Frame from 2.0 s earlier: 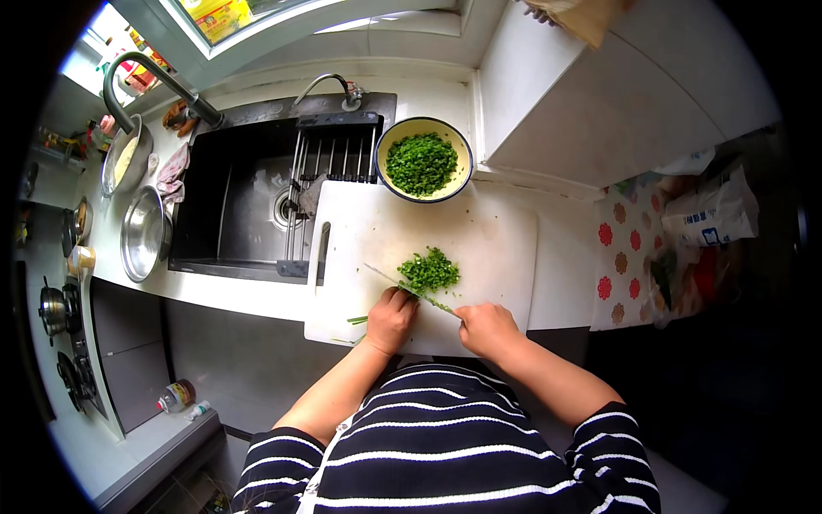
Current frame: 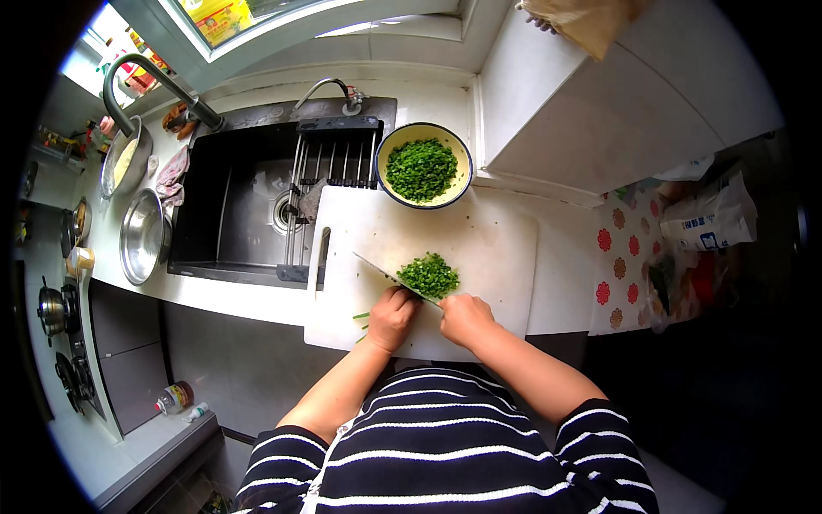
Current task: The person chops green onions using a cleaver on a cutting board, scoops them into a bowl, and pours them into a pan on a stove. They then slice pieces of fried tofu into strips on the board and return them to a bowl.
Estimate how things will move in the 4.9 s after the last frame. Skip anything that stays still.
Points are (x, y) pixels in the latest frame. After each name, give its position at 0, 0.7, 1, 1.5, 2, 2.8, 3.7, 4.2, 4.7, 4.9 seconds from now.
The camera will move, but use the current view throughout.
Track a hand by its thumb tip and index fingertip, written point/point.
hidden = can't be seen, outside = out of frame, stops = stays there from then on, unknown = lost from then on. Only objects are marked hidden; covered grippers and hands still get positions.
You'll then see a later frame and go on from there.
steel cleaver with wooden handle: (403, 283) (405, 283) (410, 292) (405, 278) (396, 284) (396, 286) (386, 285) (405, 298) (389, 286) (393, 277)
right hand: (448, 318)/(442, 311) (448, 317)/(442, 311) (458, 326)/(453, 319) (447, 312)/(438, 304) (443, 317)/(436, 310) (441, 320)/(439, 317) (433, 317)/(429, 312) (453, 330)/(445, 325) (434, 320)/(430, 316) (432, 309)/(429, 306)

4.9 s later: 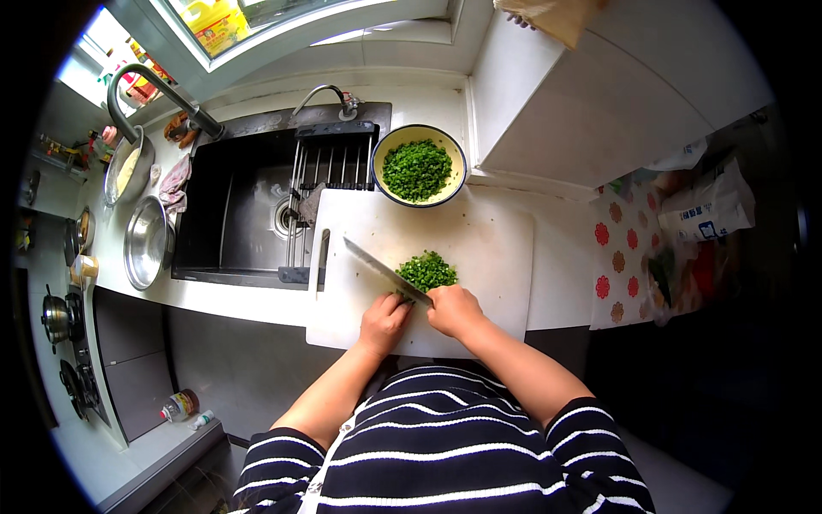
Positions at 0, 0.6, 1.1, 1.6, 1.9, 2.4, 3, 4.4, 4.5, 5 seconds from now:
steel cleaver with wooden handle: (393, 276) (395, 279) (408, 289) (392, 274) (406, 292) (387, 276) (400, 290) (397, 292) (401, 294) (385, 279)
right hand: (432, 307)/(429, 304) (440, 312)/(434, 307) (453, 321)/(450, 317) (431, 306)/(426, 300) (449, 323)/(443, 316) (427, 306)/(422, 303) (446, 323)/(444, 320) (442, 326)/(438, 322) (445, 328)/(441, 323) (424, 310)/(420, 306)

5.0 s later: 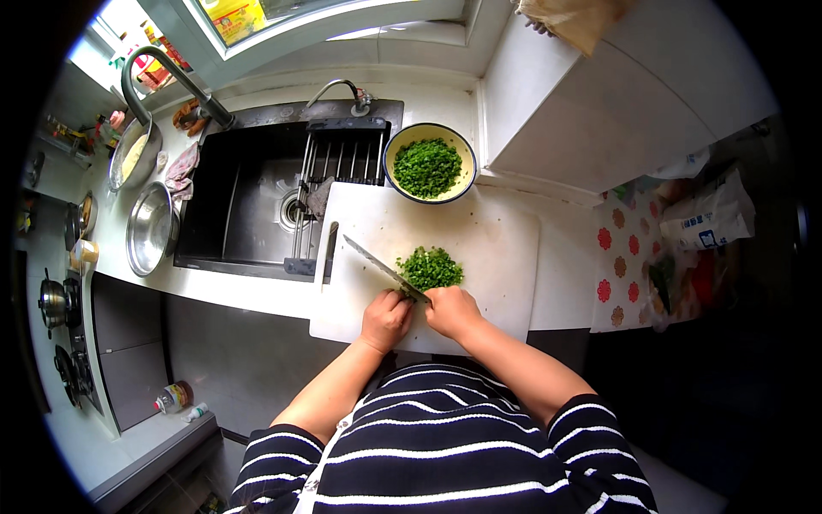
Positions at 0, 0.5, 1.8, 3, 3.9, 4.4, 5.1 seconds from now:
steel cleaver with wooden handle: (392, 274) (407, 294) (391, 277) (402, 296) (393, 296) (386, 285) (392, 279)
right hand: (430, 306)/(425, 302) (450, 329)/(448, 324) (428, 309)/(423, 304) (443, 329)/(441, 326) (436, 328)/(433, 324) (426, 315)/(424, 313) (432, 314)/(429, 311)

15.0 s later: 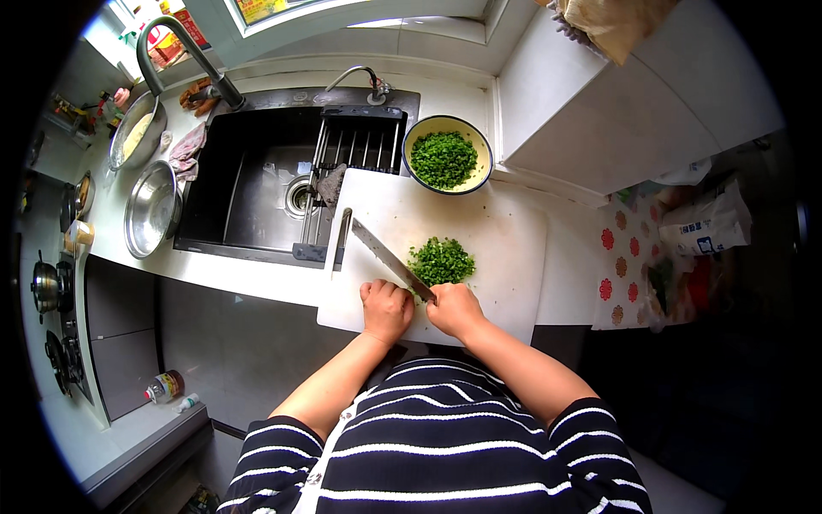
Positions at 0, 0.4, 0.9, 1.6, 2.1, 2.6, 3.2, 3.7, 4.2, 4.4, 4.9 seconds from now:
steel cleaver with wooden handle: (396, 263) (394, 257) (391, 260) (395, 259) (389, 263) (386, 260) (383, 255) (381, 255) (408, 237) (451, 225) (486, 233)
left hand: (408, 297)/(406, 297) (406, 300)/(406, 298) (403, 300)/(403, 299) (404, 299)/(403, 296) (397, 301)/(396, 300) (399, 300)/(398, 299) (395, 301)/(394, 300) (392, 302)/(391, 302) (388, 297)/(385, 297) (415, 285)/(407, 280) (448, 274)/(429, 270)
right hand: (431, 303)/(431, 303) (428, 298)/(428, 298) (426, 300)/(426, 299) (430, 299)/(431, 299) (423, 300)/(425, 302) (419, 298)/(420, 298) (416, 294)/(417, 295) (412, 296)/(413, 296) (436, 285)/(435, 287) (461, 283)/(459, 288) (482, 291)/(482, 299)

